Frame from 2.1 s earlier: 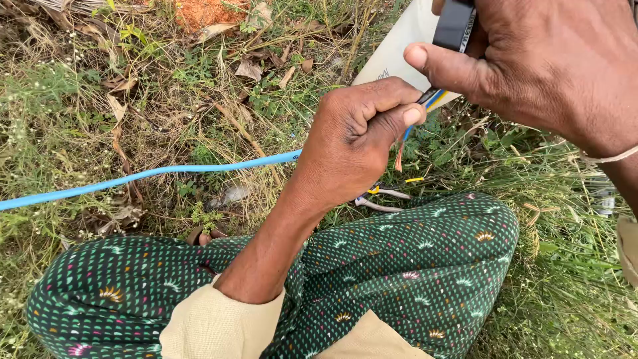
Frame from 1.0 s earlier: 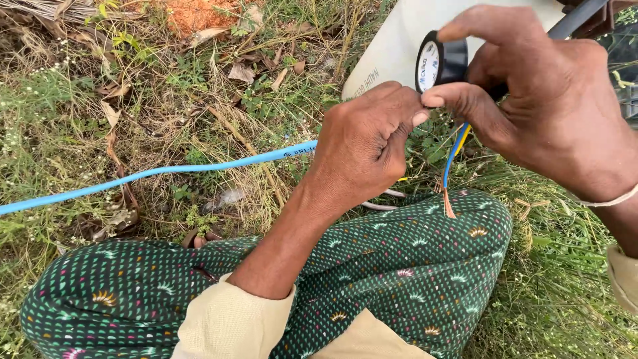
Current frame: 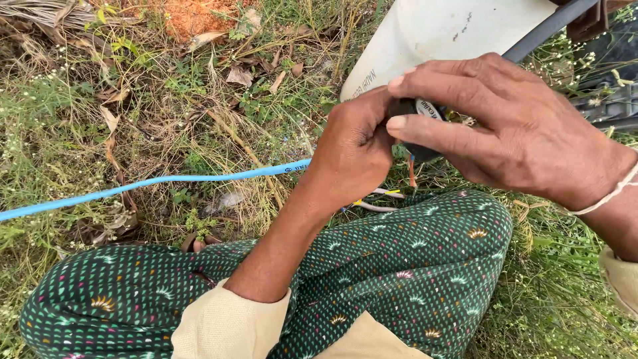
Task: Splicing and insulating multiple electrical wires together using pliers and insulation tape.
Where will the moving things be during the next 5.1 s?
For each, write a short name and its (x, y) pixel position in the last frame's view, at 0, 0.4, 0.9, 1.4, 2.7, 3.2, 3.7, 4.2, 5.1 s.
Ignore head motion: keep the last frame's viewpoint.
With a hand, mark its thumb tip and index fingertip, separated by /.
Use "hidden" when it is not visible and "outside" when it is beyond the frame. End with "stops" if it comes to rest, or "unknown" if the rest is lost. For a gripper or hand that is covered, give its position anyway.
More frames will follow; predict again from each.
black insulation tape roll: (423, 122) (485, 28) (448, 132) (457, 85) (456, 159) (450, 143) (484, 143) (524, 176) hidden
light blue three-core cable: (189, 178) (206, 175) (205, 164) (205, 179) (216, 179) (222, 178) (226, 183) (242, 182) (244, 175)
dark grey three-core cable: (538, 36) (512, 57) (545, 36) (587, 9) (591, 29) (520, 66) (520, 72) (530, 110) (490, 88)
left hand: (394, 120)/(421, 97) (443, 119)/(445, 115) (422, 99)/(424, 94) (415, 135)/(433, 119) (422, 134)/(432, 118) (428, 131)/(456, 104) (429, 152)/(432, 145) (469, 154)/(449, 154) (456, 120)/(449, 137)
right hand: (442, 144)/(394, 126) (449, 64)/(479, 15) (464, 107)/(451, 87) (445, 93)/(460, 51) (449, 158)/(462, 111) (514, 154)/(499, 139) (456, 148)/(463, 116) (488, 148)/(506, 159) (406, 281)/(422, 282)

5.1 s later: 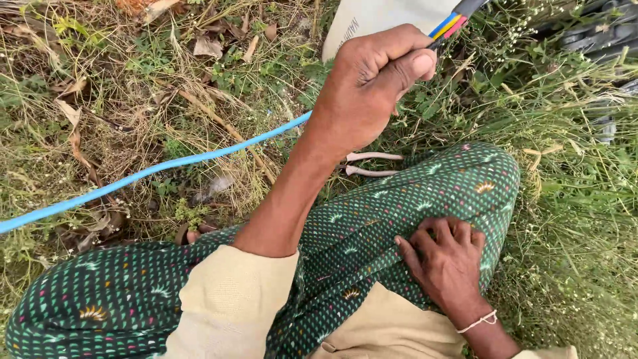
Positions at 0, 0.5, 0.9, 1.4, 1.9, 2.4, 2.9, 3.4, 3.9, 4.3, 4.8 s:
light blue three-core cable: (194, 159) (170, 162) (160, 168) (129, 187) (129, 185) (142, 182) (140, 175) (154, 175) (154, 175) (154, 175) (163, 169)
dark grey three-core cable: (467, 9) (429, 24) (442, 7) outside outside (444, 1) outside (440, 8) (433, 22) (436, 24) (416, 46)
left hand: (430, 57)/(425, 79) (380, 76)/(374, 79) (367, 85)/(361, 88) (364, 98)/(365, 112) (365, 97)/(365, 107) (358, 86)/(367, 79) (391, 70)/(395, 79) (328, 10)/(333, 30) (310, 69)/(310, 87) (339, 86)/(333, 71) (405, 72)/(389, 67)
right hand: (401, 243)/(417, 241) (359, 248)/(373, 240) (382, 201)/(393, 190) (401, 54)/(395, 60) (417, 20)/(435, 7) (439, 14)/(434, 8) (426, 28)/(436, 31) (422, 39)/(419, 51) (424, 44)/(408, 58) (427, 37)/(416, 54) (436, 39)/(417, 45)

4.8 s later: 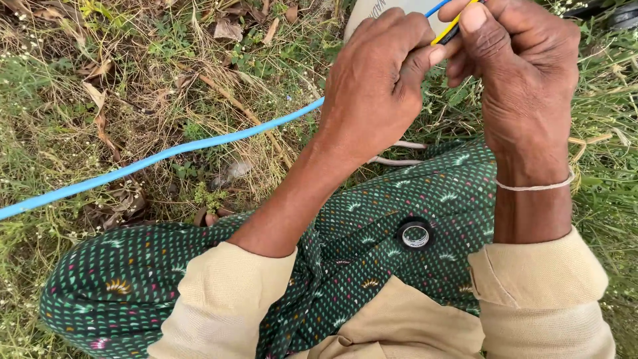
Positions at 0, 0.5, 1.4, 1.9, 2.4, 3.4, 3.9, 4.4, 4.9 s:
light blue three-core cable: (194, 146) (181, 148) (191, 152) (195, 169) (192, 176) (191, 147) (197, 137) stops
dark grey three-core cable: (451, 24) (429, 18) outside outside outside outside outside outside outside
left hand: (437, 52)/(421, 47) (399, 31)/(404, 47) (393, 58)/(393, 72) (386, 55)/(399, 87) (393, 71)/(395, 93) (402, 71)/(393, 67) (393, 90)/(397, 61) (411, 97)/(393, 85) (409, 85)/(377, 42)
right hand: (474, 16)/(452, 23) (352, 152)/(359, 150) (417, 125)/(426, 117) (463, 85)/(471, 66) (441, 55)/(456, 36) outside outside outside outside

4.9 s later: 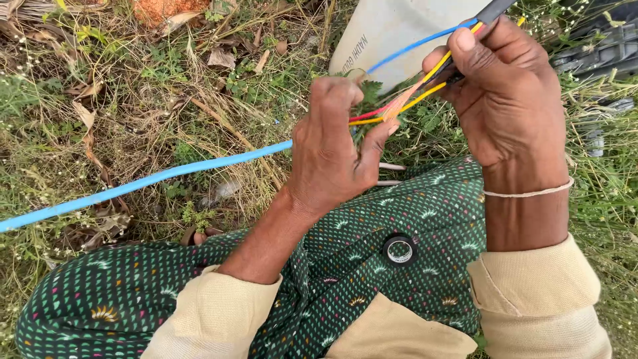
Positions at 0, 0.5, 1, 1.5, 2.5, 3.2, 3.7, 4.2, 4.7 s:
pink-handled pliers: (387, 175) (387, 175) (387, 175) (387, 175) (440, 137) (468, 102) (452, 92) stops
light blue three-core cable: (189, 168) (193, 163) (188, 180) (192, 174) (199, 160) (204, 160) stops
dark grey three-core cable: (492, 12) (486, 14) (494, 13) (482, 16) outside (503, 2) (498, 8) (488, 10) (487, 12)
left hand: (390, 122)/(362, 85) (418, 88)/(413, 71) (413, 94)/(422, 102) (406, 94)/(404, 98) (404, 100)/(405, 80) (407, 107)/(408, 88) stops
right hand: (464, 35)/(461, 39) (461, 47)/(455, 47) (471, 68)/(483, 62) (442, 124)/(437, 118) (449, 131)/(441, 118) (451, 165)/(488, 86) (484, 143)/(497, 72) (458, 146)/(459, 101) (454, 138)/(460, 97)

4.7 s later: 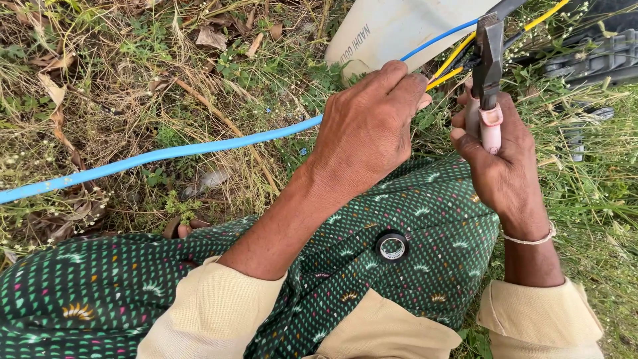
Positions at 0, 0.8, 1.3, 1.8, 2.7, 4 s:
pink-handled pliers: (486, 88) (483, 90) (483, 88) (479, 91) (462, 146) (445, 165)
dark grey three-core cable: (506, 8) (507, 9) (502, 9) (504, 10) (496, 12) (474, 17)
left hand: (417, 107)/(421, 84) (416, 107)/(419, 84) (417, 106)/(420, 84) (417, 103)/(420, 80) (415, 98)/(414, 86) (407, 131)/(426, 103)
right hand: (454, 138)/(464, 96) (447, 136)/(459, 99) (462, 132)/(491, 88) (436, 127)/(455, 127) (433, 185)/(447, 149) (416, 198)/(417, 175)

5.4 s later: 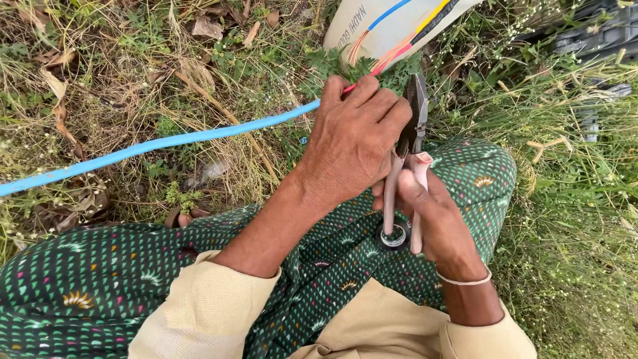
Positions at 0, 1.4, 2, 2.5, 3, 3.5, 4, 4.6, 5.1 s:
pink-handled pliers: (408, 160) (415, 266) (375, 118) stops
light blue three-core cable: (194, 137) (152, 105) (140, 152) (151, 156) (158, 152) (158, 155) (158, 152) (162, 144) (152, 146)
dark grey three-core cable: (435, 14) outside outside outside outside outside outside outside outside
left hand: (390, 130)/(395, 117) (354, 31)/(338, 39) (336, 127)/(316, 72) (333, 114)/(326, 105) (329, 110)/(332, 109) (330, 114)/(330, 111) (336, 120)/(328, 110) (347, 113)/(333, 92) (329, 85)/(341, 74)
right hand: (389, 181)/(383, 177) (364, 221)/(388, 254) (455, 57)/(450, 55) unknown

